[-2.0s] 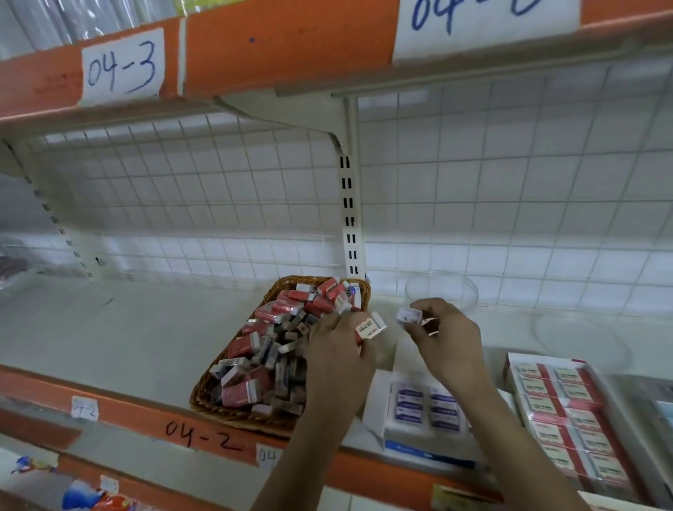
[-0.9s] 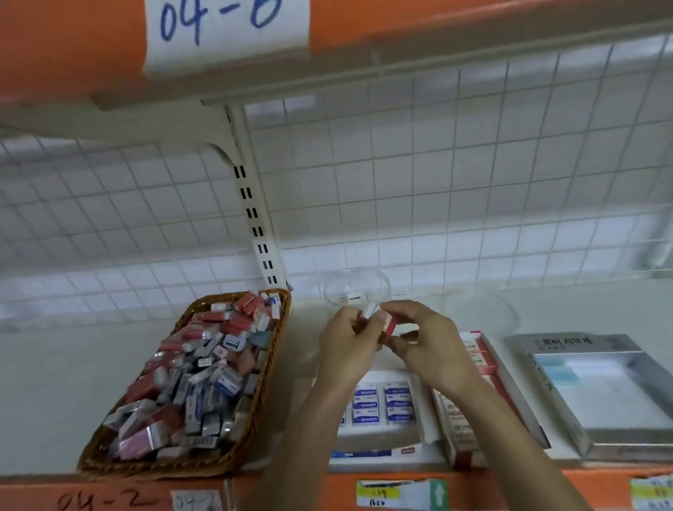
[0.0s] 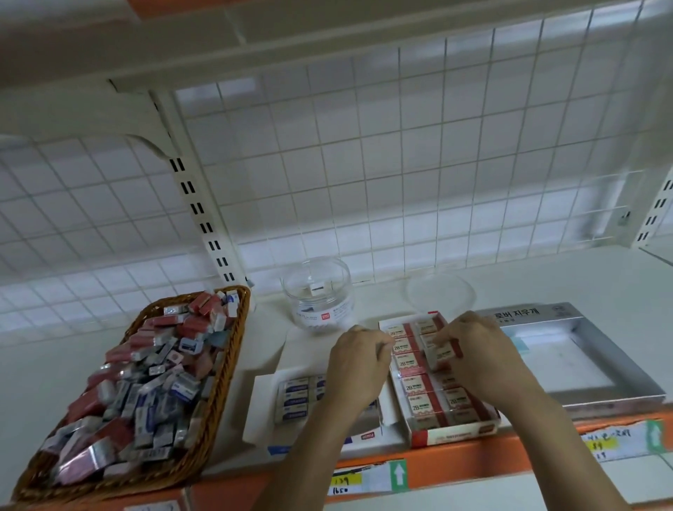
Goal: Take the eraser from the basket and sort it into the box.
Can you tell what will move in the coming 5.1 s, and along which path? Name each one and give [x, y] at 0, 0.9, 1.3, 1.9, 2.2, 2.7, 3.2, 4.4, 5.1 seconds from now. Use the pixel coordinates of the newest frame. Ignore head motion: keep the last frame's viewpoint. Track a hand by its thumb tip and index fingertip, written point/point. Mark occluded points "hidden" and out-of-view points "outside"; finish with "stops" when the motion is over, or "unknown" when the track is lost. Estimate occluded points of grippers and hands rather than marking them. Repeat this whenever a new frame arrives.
blue and white eraser: hidden hidden hidden hidden hidden [179, 348] [218, 338] [347, 411] hidden
salmon pink eraser: [203, 363] [203, 363] hidden hidden hidden hidden [251, 342] [367, 348] [411, 344]
left hand: [386, 338]/[392, 344] [337, 330]/[335, 304] [224, 350]/[222, 327] [192, 376]/[188, 349] [192, 368]/[188, 353] [169, 353]/[162, 340] [211, 340]/[221, 322] [353, 414]/[360, 401] [405, 352]/[406, 346]
right hand: [453, 354]/[431, 333] [350, 336]/[338, 312] [228, 357]/[215, 345] [194, 356]/[197, 355] [196, 356]/[191, 353] [192, 353]/[192, 350] [253, 355]/[237, 333] [366, 357]/[357, 333] [409, 360]/[404, 339]

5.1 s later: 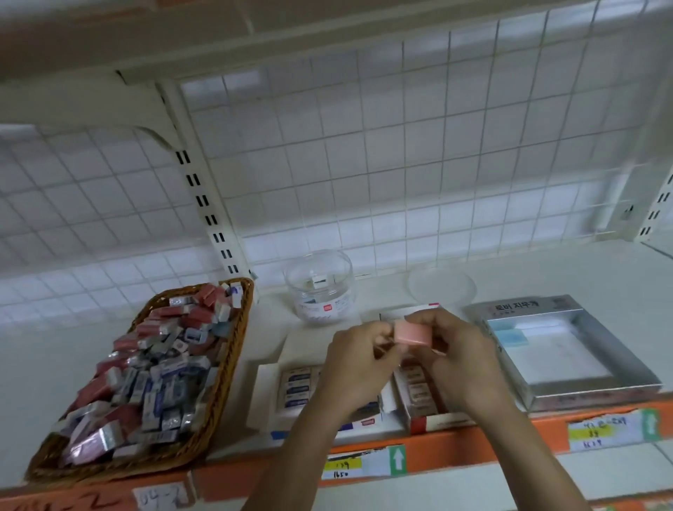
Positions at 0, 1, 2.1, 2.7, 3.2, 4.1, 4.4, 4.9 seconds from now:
salmon pink eraser: [412, 333] [538, 330] hidden [536, 333] stops
blue and white eraser: hidden hidden hidden hidden hidden [174, 338] [226, 333] [314, 398]
blue and white eraser: hidden hidden hidden hidden hidden [207, 336] [253, 335] [334, 333]
left hand: [407, 341]/[408, 336] [527, 336]/[515, 318] [501, 314]/[499, 307] [332, 334]/[337, 316] [204, 354]/[196, 334] [152, 340]/[163, 325] [226, 333]/[225, 317] [310, 395]/[316, 374]
right hand: [411, 349]/[406, 328] [537, 322]/[541, 328] [525, 317]/[509, 309] [337, 332]/[324, 323] [201, 353]/[187, 349] [213, 326]/[194, 327] [258, 340]/[235, 330] [334, 336]/[325, 328]

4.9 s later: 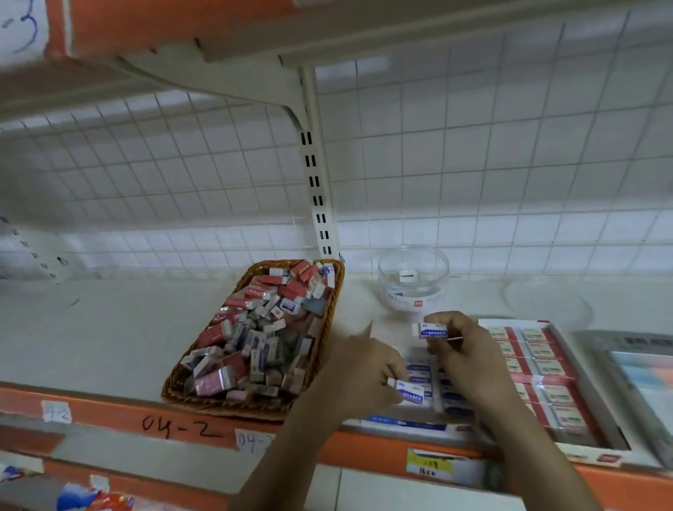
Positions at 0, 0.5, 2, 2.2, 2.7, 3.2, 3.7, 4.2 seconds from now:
blue and white eraser: [431, 331] [436, 336] [416, 374] hidden hidden hidden hidden hidden
blue and white eraser: hidden hidden hidden hidden hidden hidden [281, 337] [347, 302]
small white wrapped eraser: hidden hidden hidden hidden hidden hidden [303, 338] [420, 275]
left hand: [403, 387]/[410, 368] [417, 400]/[419, 397] [383, 375]/[380, 377] [378, 379]/[373, 394] [319, 333]/[320, 327] [288, 369]/[281, 364] [285, 332]/[286, 314] [344, 305]/[345, 289]
right hand: [430, 333]/[423, 324] [433, 338]/[434, 330] [412, 369]/[394, 350] [414, 367]/[393, 348] [333, 352]/[324, 345] [292, 375]/[302, 366] [293, 342]/[293, 329] [409, 276]/[404, 255]

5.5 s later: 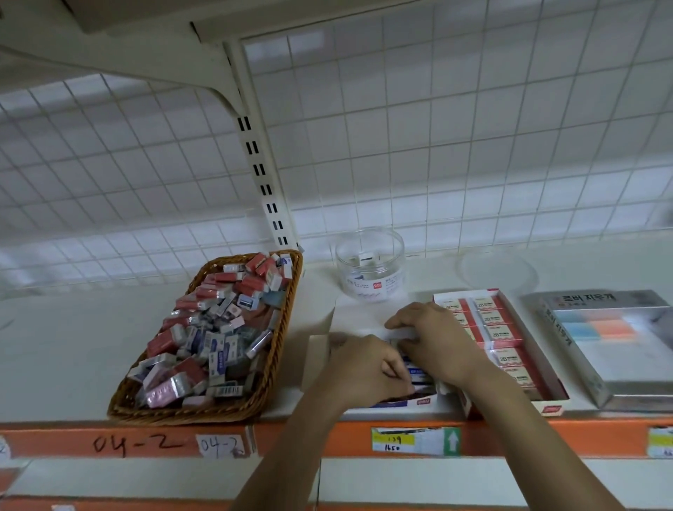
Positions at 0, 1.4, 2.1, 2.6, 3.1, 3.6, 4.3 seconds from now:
blue and white eraser: hidden hidden hidden [258, 327] [280, 313] [357, 317] [396, 320]
small white wrapped eraser: hidden hidden hidden hidden [253, 325] [340, 263] hidden
left hand: [412, 384]/[411, 378] [266, 327]/[266, 323] [258, 352]/[245, 327] [258, 343]/[247, 314] [239, 314]/[258, 298] [328, 257]/[345, 248] [382, 299]/[400, 283]
right hand: [404, 337]/[383, 316] [274, 332]/[258, 312] [265, 335]/[261, 333] [259, 326]/[255, 318] [287, 317]/[266, 305] [357, 309]/[350, 314] [408, 313]/[399, 312]

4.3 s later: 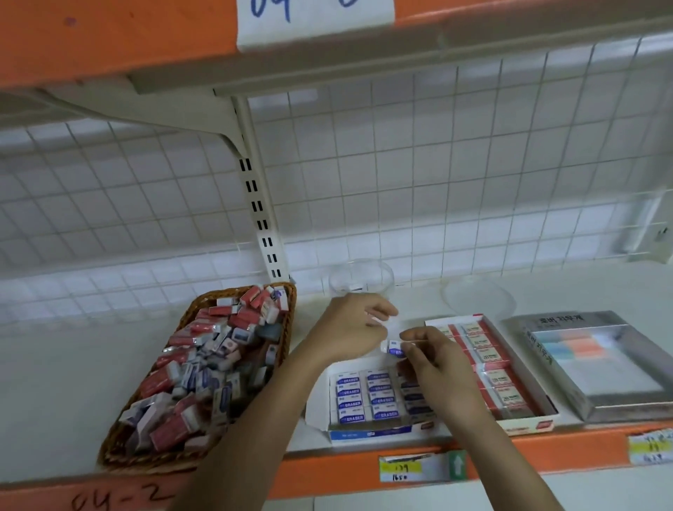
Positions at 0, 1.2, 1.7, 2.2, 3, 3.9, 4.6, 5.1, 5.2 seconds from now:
blue and white eraser: hidden hidden hidden hidden hidden [236, 354] [312, 326] [344, 363] [349, 382]
small white wrapped eraser: hidden hidden hidden hidden hidden [252, 339] [364, 290] hidden hidden
left hand: [380, 327]/[396, 311] [373, 424]/[381, 421] [368, 373]/[375, 381] [285, 358]/[289, 350] [248, 390]/[216, 377] [250, 350]/[236, 345] [336, 318]/[339, 315] [355, 366]/[353, 353] [360, 383]/[358, 374]
right hand: [406, 340]/[398, 339] [394, 392]/[375, 380] [389, 372]/[369, 359] [304, 380]/[283, 366] [251, 359]/[254, 351] [253, 347]/[253, 336] [374, 289]/[369, 268] [362, 348]/[346, 335] [362, 360]/[346, 346]

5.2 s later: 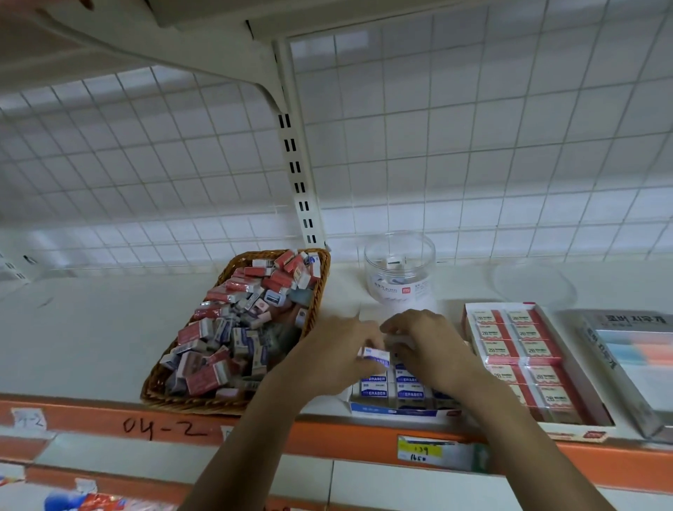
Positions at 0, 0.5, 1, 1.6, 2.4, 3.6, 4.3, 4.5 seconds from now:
blue and white eraser: [375, 356] [375, 394] hidden hidden hidden hidden hidden hidden
red and cream sleeved eraser: hidden hidden hidden hidden hidden [303, 274] [453, 288] [494, 324]
red and cream sleeved eraser: hidden hidden hidden hidden hidden [333, 280] [502, 301] [545, 322]
left hand: [386, 359]/[385, 350] [371, 386]/[379, 383] [372, 384]/[373, 391] [317, 317]/[313, 307] [296, 308]/[295, 296] [302, 284]/[293, 264] [454, 300]/[451, 277] [495, 334]/[497, 315]
right hand: [391, 336]/[375, 320] [396, 344]/[378, 326] [397, 347]/[379, 329] [327, 330]/[312, 310] [303, 288]/[307, 256] [339, 280]/[332, 259] [492, 307]/[501, 285] [531, 333]/[546, 309]

